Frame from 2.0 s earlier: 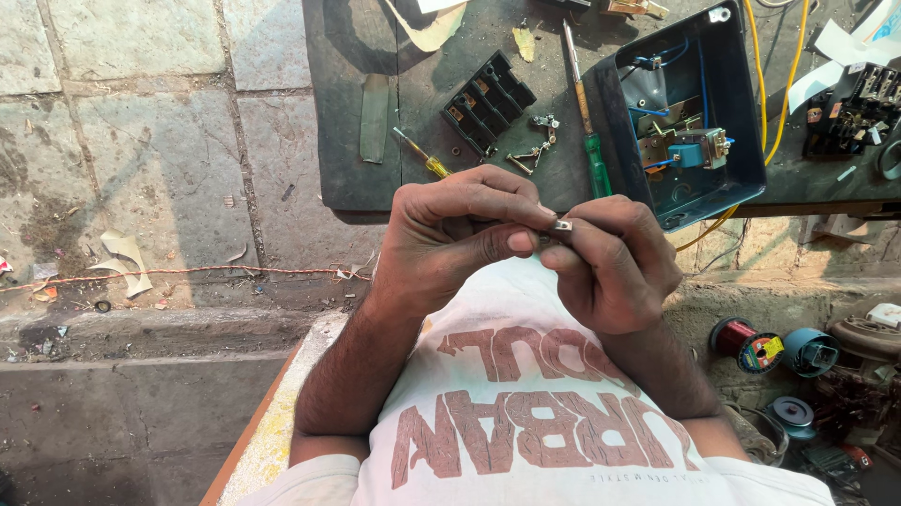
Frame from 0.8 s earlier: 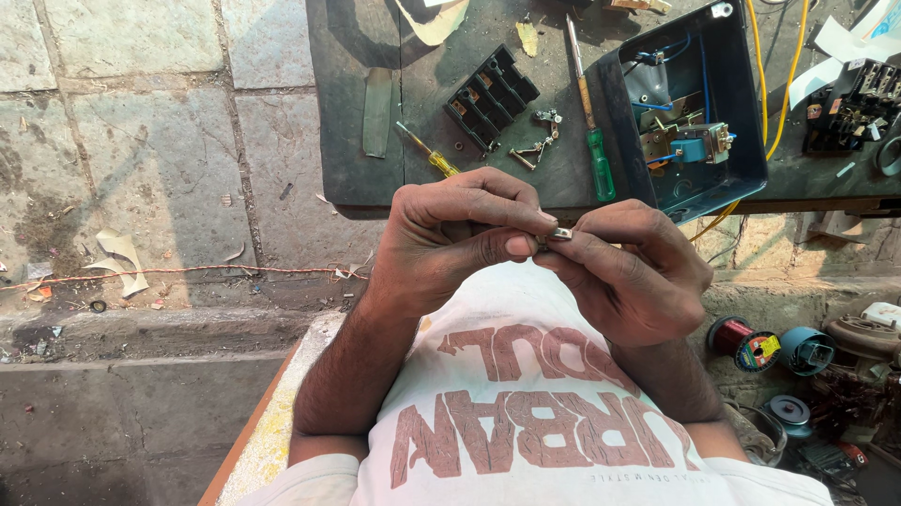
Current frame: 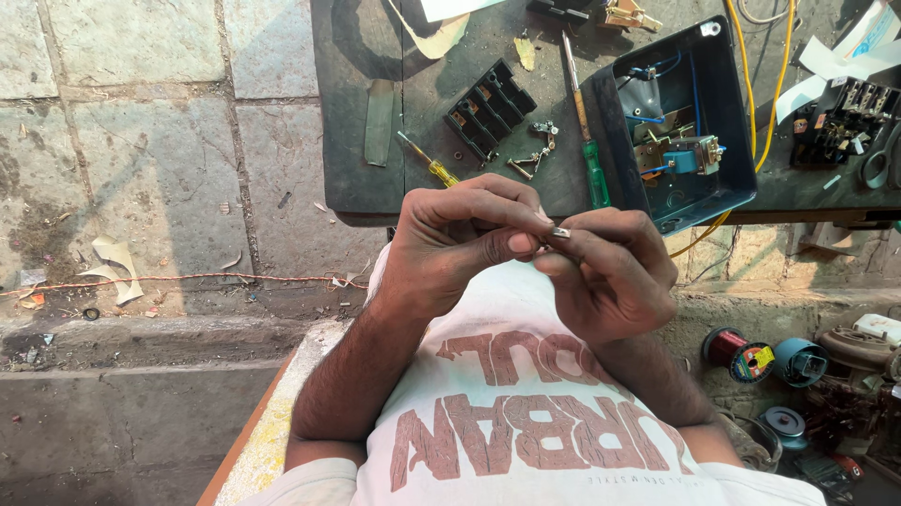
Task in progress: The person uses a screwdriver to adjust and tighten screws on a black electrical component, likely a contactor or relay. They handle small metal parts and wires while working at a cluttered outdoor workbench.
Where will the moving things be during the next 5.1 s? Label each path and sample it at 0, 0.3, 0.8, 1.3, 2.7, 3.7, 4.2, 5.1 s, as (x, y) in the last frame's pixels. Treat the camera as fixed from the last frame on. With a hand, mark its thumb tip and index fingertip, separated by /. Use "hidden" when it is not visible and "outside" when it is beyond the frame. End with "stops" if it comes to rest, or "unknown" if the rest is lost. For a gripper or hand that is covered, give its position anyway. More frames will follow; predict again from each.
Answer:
small metal contact clip: (560, 233) (560, 237) (567, 241) (553, 214) (388, 228) (444, 289) (474, 323) (426, 223)
black contactor housing: (490, 111) (490, 111) (490, 111) (490, 111) (486, 123) (522, 98) (445, 105) (445, 105)
left hand: (525, 249)/(535, 224) (525, 252)/(535, 226) (534, 253)/(541, 232) (527, 230)/(531, 210) (378, 248)/(371, 226) (502, 449)/(523, 419) (456, 339)/(461, 316) (413, 231)/(404, 209)
right hand: (536, 255)/(561, 234) (549, 254)/(563, 227) (543, 246)/(562, 229) (540, 235)/(544, 210) (511, 174)/(521, 164) (525, 132)/(586, 63) (485, 130)/(508, 79) (508, 183)/(512, 169)

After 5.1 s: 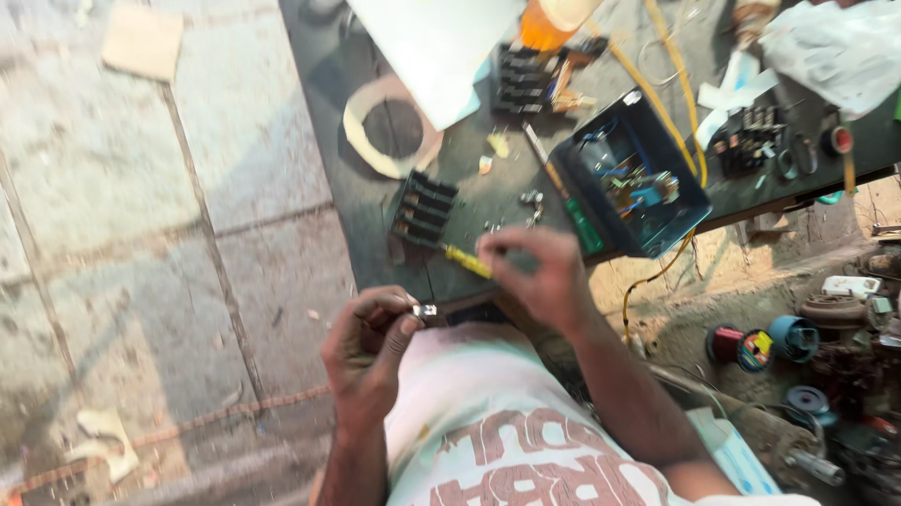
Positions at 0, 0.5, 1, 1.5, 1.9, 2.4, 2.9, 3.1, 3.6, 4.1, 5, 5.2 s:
small metal contact clip: (425, 311) (514, 274) (560, 312) (584, 274) (537, 278) (515, 301) (519, 275) (528, 246) (514, 230) (547, 248) (551, 278) (548, 279)
black contactor housing: (424, 211) (424, 211) (424, 211) (424, 211) (424, 211) (424, 211) (424, 211) (398, 202) (501, 247) (538, 281) (531, 316) (537, 323)
left hand: (415, 322)/(402, 304) (505, 295)/(498, 266) (540, 326)/(525, 293) (484, 263)/(475, 247) (517, 298)/(497, 259) (516, 314)/(506, 308) (439, 255)/(347, 201) (419, 233)/(351, 180) (485, 264)/(467, 223) (521, 302)/(512, 241) (519, 337)/(504, 269) (522, 342)/(508, 276)
right hand: (488, 255)/(488, 242) (574, 300)/(574, 285) (585, 331)/(592, 307) (589, 287)/(606, 273) (548, 281)/(561, 269) (524, 313)/(514, 291) (522, 280)/(527, 262) (527, 251)/(535, 234) (512, 232)/(526, 218) (544, 257)/(563, 238) (553, 279)/(556, 260) (552, 287)/(548, 269)

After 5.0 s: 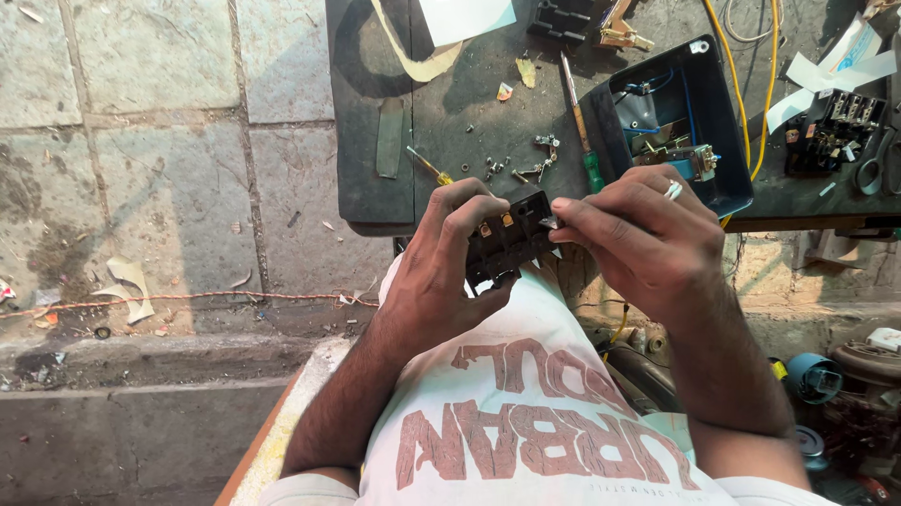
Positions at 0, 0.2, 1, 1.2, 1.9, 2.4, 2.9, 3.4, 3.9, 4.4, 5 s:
black contactor housing: (507, 239) (509, 244) (509, 259) (508, 253) (512, 252) (529, 254) (528, 260) (516, 239) (498, 259) (501, 267) (489, 275)
small metal screw: hidden hidden hidden hidden hidden (594, 261) (578, 278) (595, 268) (616, 255) hidden hidden
left hand: (510, 281)/(503, 200) (511, 285)/(503, 205) (516, 302)/(493, 218) (519, 301)/(491, 210) (524, 291)/(496, 205) (536, 301)/(550, 221) (531, 304)/(546, 211) (520, 298)/(523, 191) (434, 279)/(507, 201) (449, 294)/(519, 207) (453, 293)/(503, 222)
right hand: (553, 224)/(557, 200) (550, 233)/(548, 209) (549, 248)/(553, 225) (568, 241)/(573, 215) (571, 278)/(556, 218) (582, 273)/(591, 235) (577, 282)/(587, 248) (601, 247)/(618, 238) (619, 257)/(635, 243) (567, 264)/(592, 257) (583, 274)/(559, 260)

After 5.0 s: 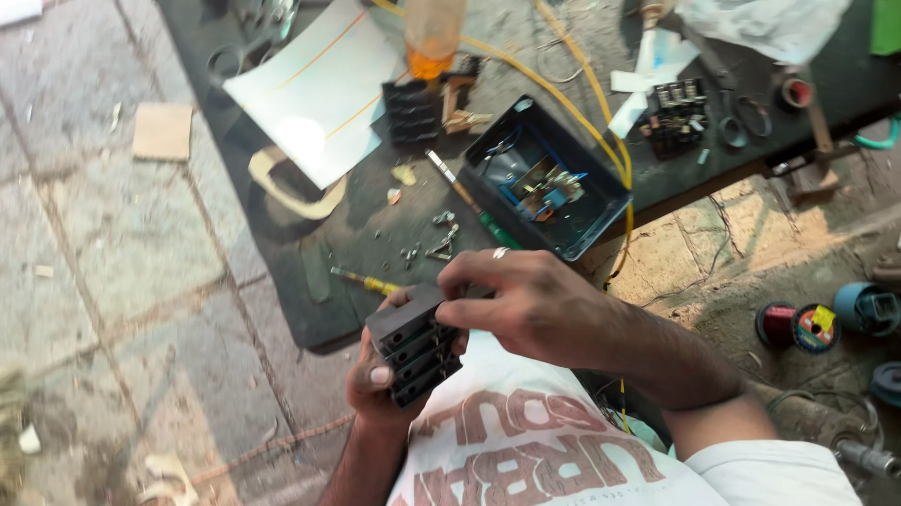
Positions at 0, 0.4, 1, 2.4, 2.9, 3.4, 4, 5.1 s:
black contactor housing: (415, 344) (430, 331) (447, 331) (446, 303) (406, 312) (412, 302) (420, 304) (432, 309)
green-handled screwdriver: (473, 204) (473, 204) (473, 204) (473, 204) (477, 216) (520, 271) (538, 281) (556, 293)
left hand: (387, 371)/(422, 295) (391, 338)/(437, 281) (418, 342)/(459, 286) (415, 319)/(450, 268) (370, 324)/(401, 272) (365, 306)/(410, 264) (390, 313)/(424, 265) (436, 338)/(430, 272)
right hand: (484, 316)/(451, 313) (491, 320)/(469, 301) (493, 318)/(488, 298) (523, 261)/(522, 243) (500, 253)/(499, 219) (565, 290)/(567, 253) (583, 302)/(571, 272) (591, 322)/(607, 285)

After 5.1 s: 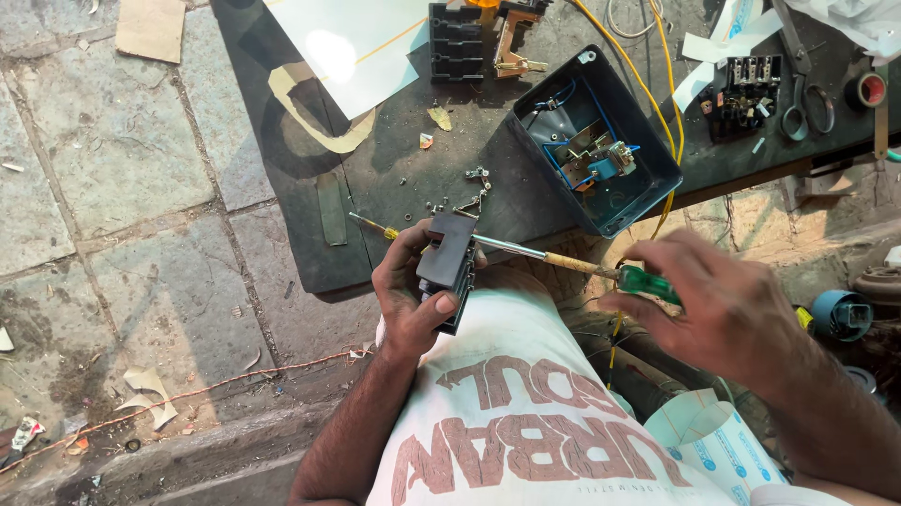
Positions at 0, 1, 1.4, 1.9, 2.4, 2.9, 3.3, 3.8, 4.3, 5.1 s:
black contactor housing: (449, 267) (437, 275) (433, 277) (451, 259) (451, 278) (449, 275) (450, 285) (453, 285) (453, 287) (446, 277)
green-handled screwdriver: (591, 268) (581, 272) (579, 272) (585, 273) (592, 296) (601, 283) (600, 298) (610, 290) (603, 304) (565, 285)
left hand: (453, 300)/(450, 226) (438, 311)/(429, 232) (436, 320)/(430, 238) (453, 295)/(451, 219) (461, 309)/(447, 242) (465, 308)/(440, 241) (470, 315)/(444, 251) (469, 316)/(444, 251) (471, 317)/(445, 248) (458, 303)/(447, 252)
right hand: (618, 302)/(641, 264) (597, 303)/(626, 274) (601, 303)/(630, 273) (633, 304)/(655, 270) (621, 331)/(644, 292) (633, 320)/(672, 282) (634, 326)/(667, 293) (642, 316)/(664, 286) (633, 334)/(660, 295) (599, 320)/(627, 281)

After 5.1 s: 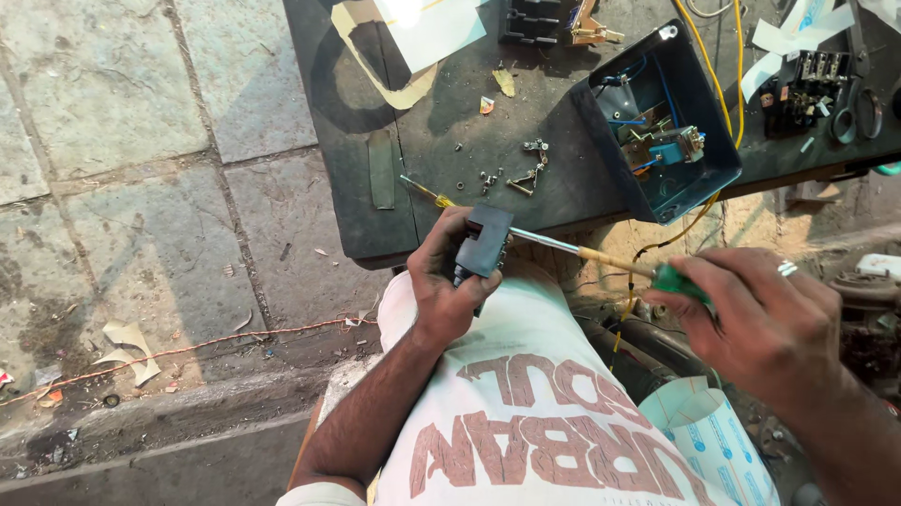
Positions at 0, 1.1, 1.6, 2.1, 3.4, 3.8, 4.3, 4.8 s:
black contactor housing: (484, 247) (472, 248) (477, 245) (478, 238) (471, 240) (472, 239) (469, 236) (468, 229)
green-handled screwdriver: (622, 264) (602, 282) (612, 281) (616, 285) (607, 271) (608, 264) (600, 253) (594, 255)
left hand: (496, 276)/(487, 220) (461, 263)/(484, 216) (451, 252)/(490, 215) (471, 276)/(484, 211) (434, 232)/(484, 204) (440, 237)/(478, 205) (443, 232)/(473, 205) (432, 223)/(468, 200)
right hand: (645, 302)/(679, 265) (620, 312)/(651, 286) (628, 319)/(664, 294) (633, 318)/(667, 292) (641, 303)/(672, 277) (629, 293)/(667, 267) (635, 290)/(658, 254) (625, 296)/(652, 257)

